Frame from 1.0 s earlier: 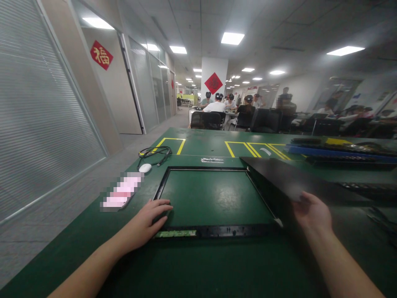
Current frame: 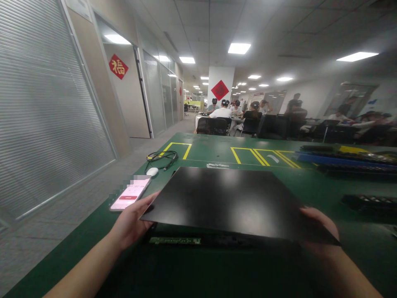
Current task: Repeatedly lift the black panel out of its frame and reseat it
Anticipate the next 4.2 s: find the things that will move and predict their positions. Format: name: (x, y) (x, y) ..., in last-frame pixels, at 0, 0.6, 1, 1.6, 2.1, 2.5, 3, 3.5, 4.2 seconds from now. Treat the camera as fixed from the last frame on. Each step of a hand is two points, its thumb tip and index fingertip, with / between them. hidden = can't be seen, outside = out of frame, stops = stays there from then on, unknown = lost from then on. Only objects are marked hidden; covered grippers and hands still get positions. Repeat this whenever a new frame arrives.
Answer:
flat black panel: (231, 199) (203, 195) (208, 194) (211, 197) stops
left hand: (156, 199)/(163, 190) (147, 196)/(153, 180) (156, 198)/(159, 181) (163, 201)/(167, 185) (168, 205)/(171, 188) (168, 205)/(171, 188) (169, 205)/(172, 189) stops
right hand: (294, 210)/(295, 208) (272, 211)/(271, 197) (274, 208)/(276, 198) (280, 209)/(281, 203) (277, 210)/(278, 207) (275, 210)/(275, 208) (275, 213)/(273, 209) (276, 214)/(272, 212) (277, 214)/(272, 213)

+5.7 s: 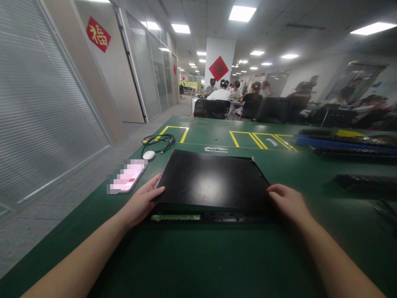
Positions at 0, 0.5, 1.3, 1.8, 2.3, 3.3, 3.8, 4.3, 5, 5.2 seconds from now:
left hand: (169, 188)/(169, 172) (168, 187)/(168, 172) (168, 187)/(168, 173) (169, 187)/(168, 173) (169, 188)/(168, 174) (166, 187)/(167, 179) (168, 191)/(168, 182) (167, 193)/(168, 183) stops
right hand: (272, 193)/(267, 192) (271, 193)/(266, 192) (272, 192)/(267, 192) (272, 192)/(267, 192) (271, 192)/(267, 192) (275, 184)/(270, 186) (274, 184)/(270, 187) (273, 185)/(270, 187) (271, 187)/(269, 190) (271, 188)/(269, 190)

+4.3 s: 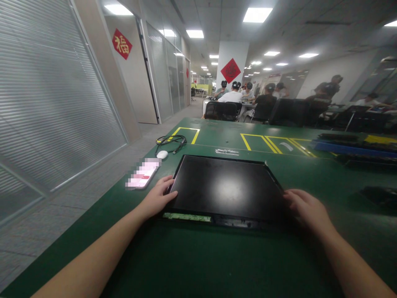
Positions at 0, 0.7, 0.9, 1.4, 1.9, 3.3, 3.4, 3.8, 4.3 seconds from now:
left hand: (178, 192)/(179, 182) (177, 193)/(177, 183) (177, 193)/(178, 184) (178, 193)/(177, 185) (177, 202)/(179, 187) (174, 209)/(184, 196) (174, 208)/(184, 195) (175, 202)/(181, 189) (170, 196)/(176, 186)

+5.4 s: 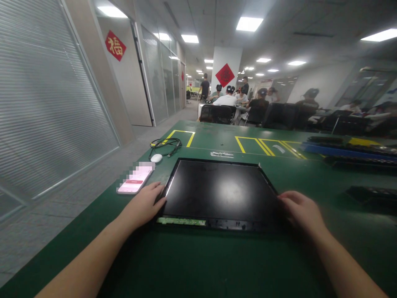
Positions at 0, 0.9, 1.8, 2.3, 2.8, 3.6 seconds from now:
left hand: (166, 198)/(167, 190) (164, 187)/(168, 179) (172, 191)/(163, 177) (171, 190)/(173, 186) (179, 196)/(173, 191) (175, 189)/(172, 182)

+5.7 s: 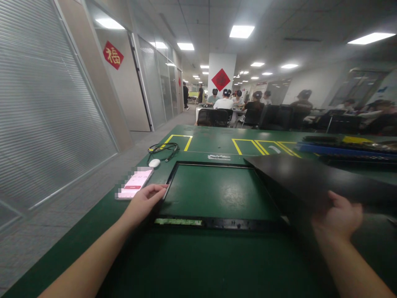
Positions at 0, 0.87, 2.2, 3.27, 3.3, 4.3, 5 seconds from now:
flat black panel: (310, 180) (295, 180) (297, 181) (242, 190) (242, 190) (200, 181) (207, 184)
left hand: (170, 189)/(165, 194) (173, 208)/(177, 199) (171, 210)/(175, 199) (166, 186)/(176, 188) (167, 186)/(178, 189) (146, 182)/(155, 170) (162, 188)/(165, 173)
right hand: (326, 193)/(345, 197) (306, 196)/(311, 195) (302, 199)/(308, 196) unknown

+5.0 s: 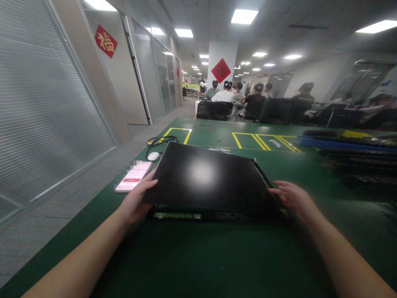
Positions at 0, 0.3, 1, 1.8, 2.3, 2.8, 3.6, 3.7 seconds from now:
flat black panel: (207, 177) (210, 178) (213, 181) stops
left hand: (161, 180)/(164, 166) (165, 183)/(169, 167) (168, 185)/(172, 172) (168, 187)/(171, 172) (170, 189)/(174, 175) stops
right hand: (277, 187)/(275, 184) (278, 187)/(276, 185) (274, 190)/(271, 191) (272, 191)/(270, 192) stops

